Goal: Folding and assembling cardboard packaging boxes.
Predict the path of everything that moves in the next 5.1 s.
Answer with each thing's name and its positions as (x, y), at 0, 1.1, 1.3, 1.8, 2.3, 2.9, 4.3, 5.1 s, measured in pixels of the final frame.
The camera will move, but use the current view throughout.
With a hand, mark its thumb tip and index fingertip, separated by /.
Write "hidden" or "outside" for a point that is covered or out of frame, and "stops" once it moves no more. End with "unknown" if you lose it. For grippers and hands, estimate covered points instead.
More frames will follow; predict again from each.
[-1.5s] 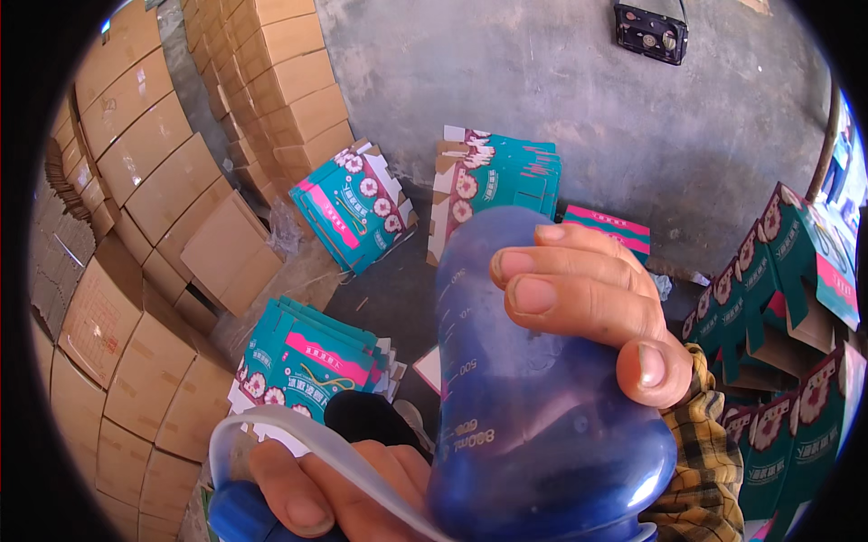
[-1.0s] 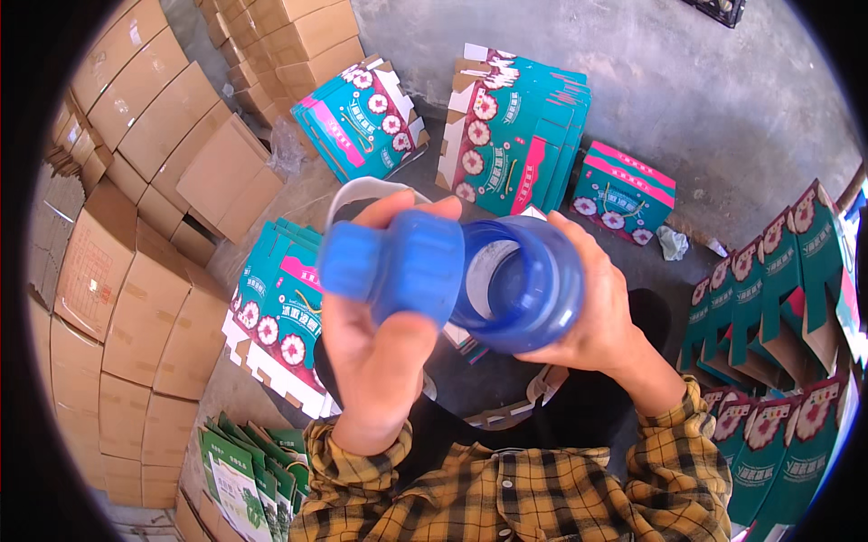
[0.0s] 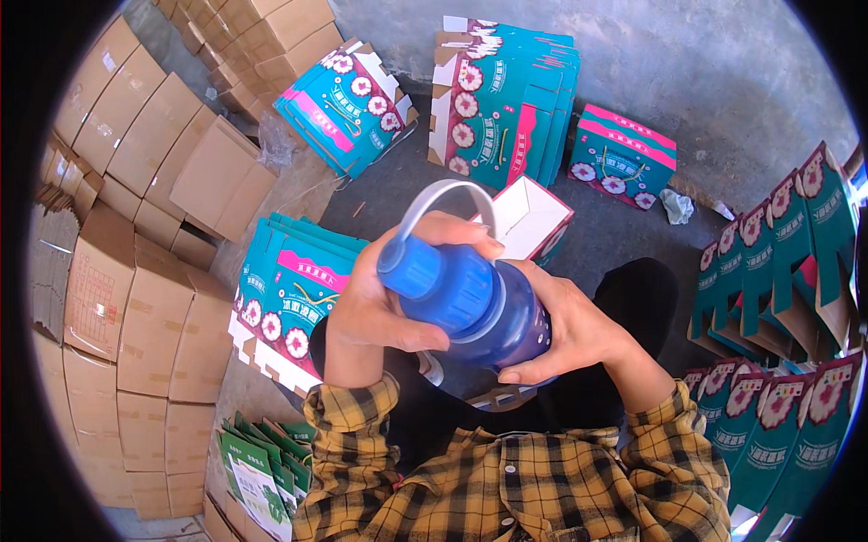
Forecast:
translucent blue water bottle: (505, 322) (541, 257) (560, 260) (581, 262) (576, 259) (575, 290) (588, 290) (632, 211)
blue bottle cap with grey strap: (441, 282) (487, 206) (513, 205) (537, 210) (526, 213) (549, 230) (569, 241) (641, 138)
left hand: (445, 358)/(475, 229) (532, 205)/(479, 158) (567, 210)/(508, 152) (603, 245)/(535, 158) (592, 218)/(512, 165) (570, 303)/(557, 165) (612, 264)/(569, 182) (646, 267)/(611, 189)
right hand: (507, 376)/(493, 263) (518, 294)/(571, 200) (531, 294)/(591, 198) (548, 295)/(613, 201) (553, 288)/(611, 204) (541, 339)/(587, 220) (548, 335)/(594, 230) (633, 239)/(674, 141)

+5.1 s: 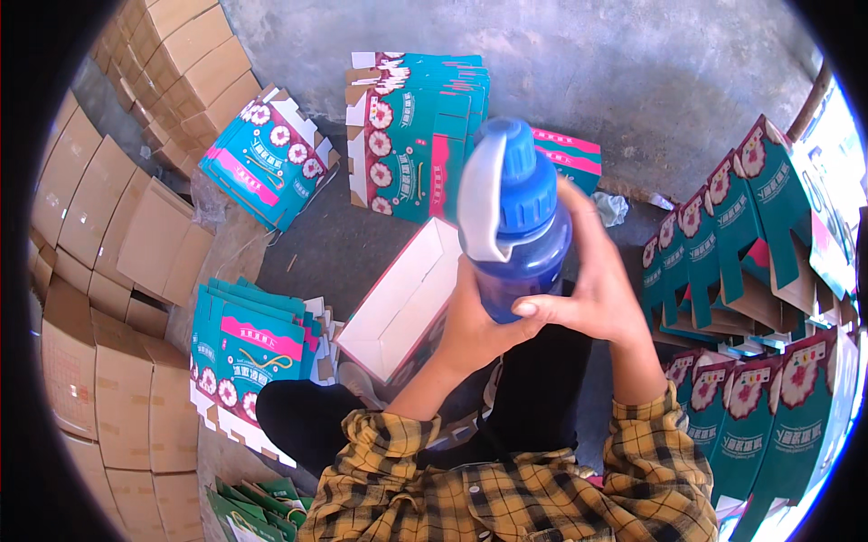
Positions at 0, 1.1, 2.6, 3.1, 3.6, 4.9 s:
translucent blue water bottle: (522, 257) (511, 218) (477, 206) stops
blue bottle cap with grey strap: (518, 176) (508, 188) (481, 190) stops
teal and pink gift box: (404, 301) (413, 274) (409, 308) (410, 316) (338, 244) (403, 341)
left hand: (547, 313)/(501, 232) (402, 332)/(391, 295) (364, 337)/(346, 335) (338, 324)/(351, 332) (277, 336)/(287, 314) (342, 340)/(346, 349)
right hand: (512, 301)/(558, 172) (508, 181)/(516, 190) (456, 238)/(470, 237) (454, 238)/(465, 251) (477, 177)/(452, 192) (451, 292)/(460, 289)

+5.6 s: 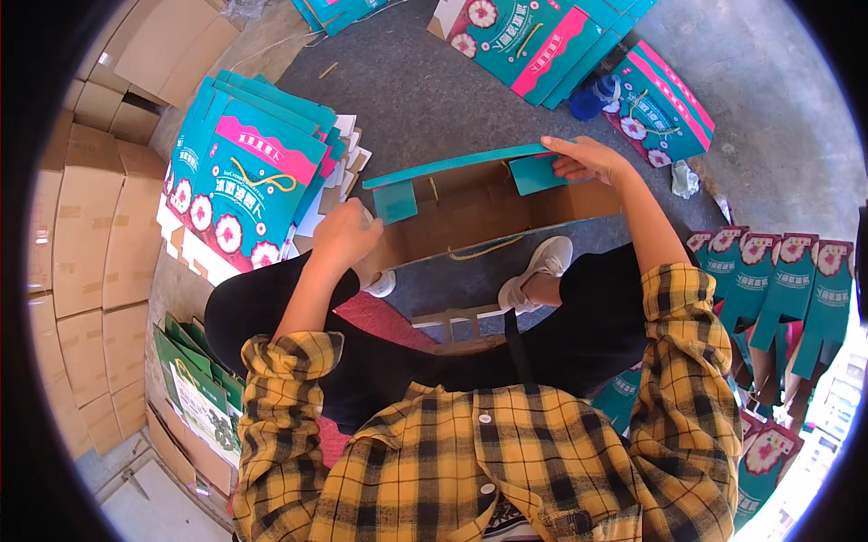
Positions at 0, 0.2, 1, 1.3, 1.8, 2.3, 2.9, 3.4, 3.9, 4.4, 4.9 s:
teal and pink gift box: (481, 210) (474, 210) (474, 211) (469, 217) (461, 217) (467, 214) (492, 205) (522, 205) (538, 175) (685, 141) (667, 242)
left hand: (382, 219)/(359, 214) (386, 221)/(361, 217) (410, 247)/(401, 223) (402, 249)/(400, 217) (398, 249)/(382, 228) (420, 234)/(401, 201) (412, 232)/(378, 175) (409, 222)/(398, 209) (405, 180)/(396, 166) (611, 88)/(597, 60) (574, 232)/(567, 215)
right hand: (547, 134)/(556, 152) (545, 153)/(558, 143) (528, 165)/(530, 153) (529, 189)/(525, 156) (531, 200)/(517, 151) (531, 193)/(523, 155) (566, 187)/(569, 186) (540, 204)/(551, 201) (575, 172)/(590, 162) (740, 195)/(756, 186) (638, 302)/(650, 301)

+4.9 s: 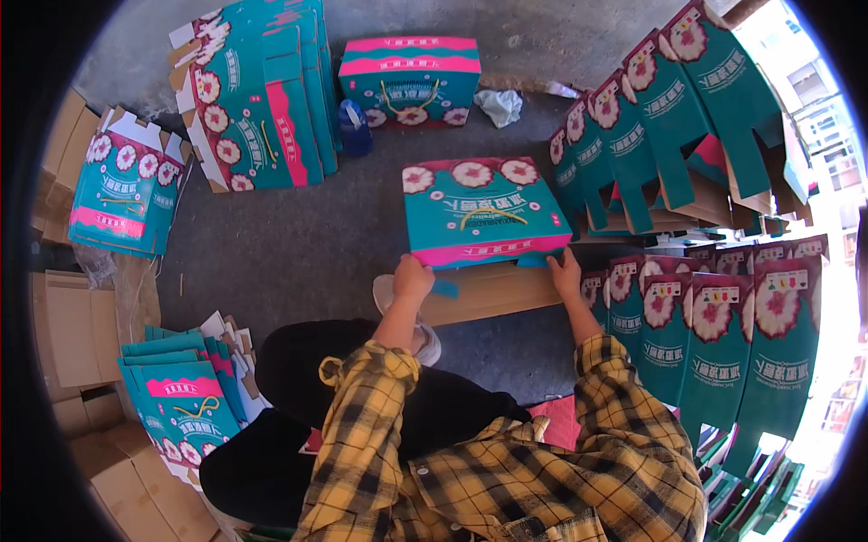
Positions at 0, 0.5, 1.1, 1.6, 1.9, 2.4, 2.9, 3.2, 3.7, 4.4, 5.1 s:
teal and pink gift box: (484, 217) (515, 198) (516, 177) (503, 185) stops
teal and pink gift box: (183, 413) (183, 413) (183, 413) (183, 413) (183, 413) (204, 427) (192, 430) (162, 435) (242, 307) (289, 320) (247, 317)
left hand: (429, 260)/(414, 250) (492, 234)/(470, 227) (508, 324)/(501, 282) (211, 440)/(192, 423) (275, 441)/(278, 436) (263, 444)/(270, 438) (233, 462)/(235, 456) (184, 457)/(184, 452) (312, 394)/(281, 374) (318, 382)/(296, 362) (169, 356)/(159, 327)
right hand: (550, 254)/(562, 241) (526, 232)/(518, 241) (526, 197)/(522, 206) (475, 296)/(471, 302) (448, 230)/(441, 227) (339, 232)/(329, 221) (365, 246)/(366, 230) (379, 243)/(374, 228) (259, 204)/(266, 216) (331, 168)/(327, 192) (354, 269)/(353, 256)

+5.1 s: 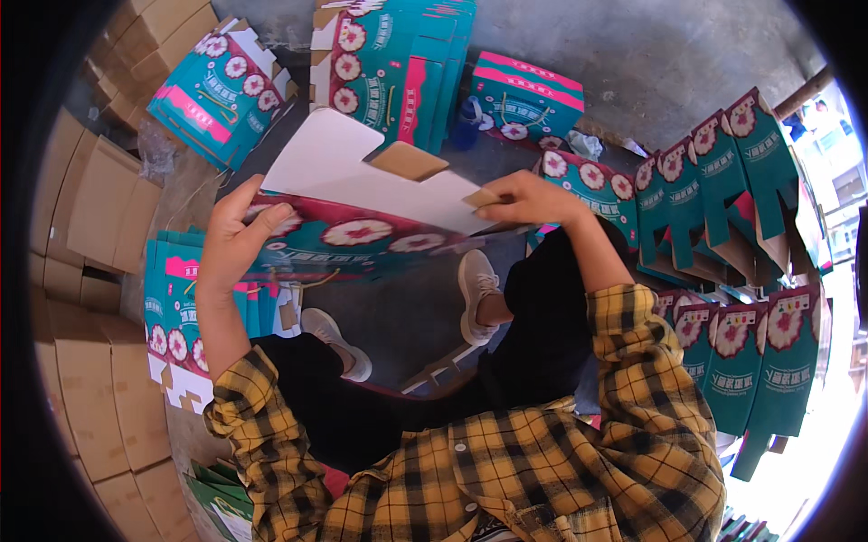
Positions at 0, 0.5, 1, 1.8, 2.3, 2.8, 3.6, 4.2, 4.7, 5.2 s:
teal and pink gift box: (373, 210) (373, 198) (398, 195) (434, 217) (444, 212) (445, 220) (405, 228) (387, 254) stops
left hand: (281, 204)/(281, 176) (340, 189)/(275, 152) (399, 210)/(347, 173) (416, 302)/(404, 250) (431, 312)/(418, 256) (420, 316)/(416, 290) (402, 302)/(399, 274) (359, 296)/(333, 274) (391, 309)/(369, 283) (304, 293)/(287, 282)
right hand: (485, 204)/(479, 199) (443, 176)/(445, 180) (428, 134)/(426, 149) (485, 137)/(489, 122) (452, 122)/(463, 98) (451, 135)/(450, 131) (451, 144)/(459, 144) (440, 195)/(437, 184) (440, 256)/(419, 234) (433, 168)/(439, 159)

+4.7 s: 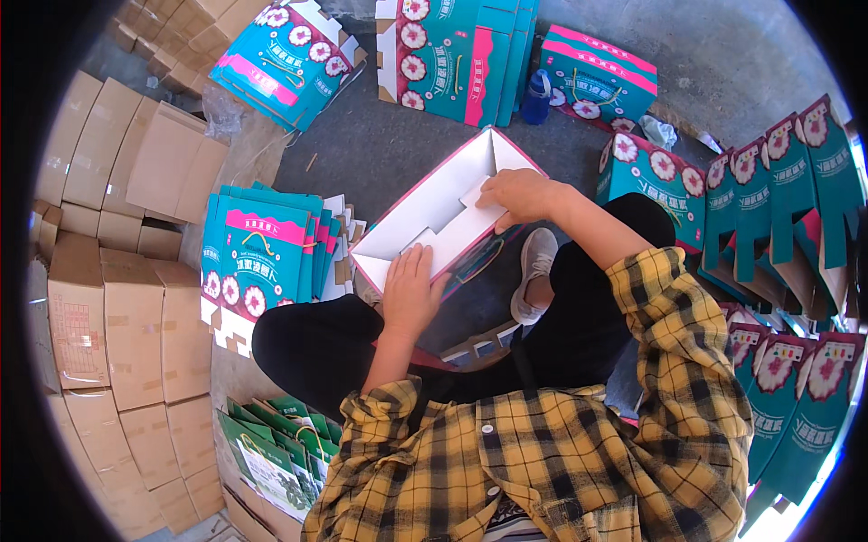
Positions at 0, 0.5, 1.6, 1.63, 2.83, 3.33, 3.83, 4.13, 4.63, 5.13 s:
teal and pink gift box: (448, 217) (454, 214) (438, 188) (439, 189) (453, 218) (454, 229) stops
left hand: (446, 273)/(427, 245) (361, 248)/(347, 236) (333, 259)/(344, 244) (337, 260)/(347, 243) (403, 249)/(390, 246) (375, 259)/(368, 250) (371, 246)/(379, 240) (414, 262)/(370, 239) (416, 263)/(373, 236) (413, 266)/(383, 240)
right hand: (502, 226)/(483, 202) (501, 136)/(508, 129) (527, 123)/(521, 130) (529, 124)/(524, 131) (486, 138)/(504, 151) (502, 186)/(489, 154) (501, 200)/(479, 166) (499, 197)/(478, 165) (525, 141)/(528, 132) (521, 201)/(538, 184)

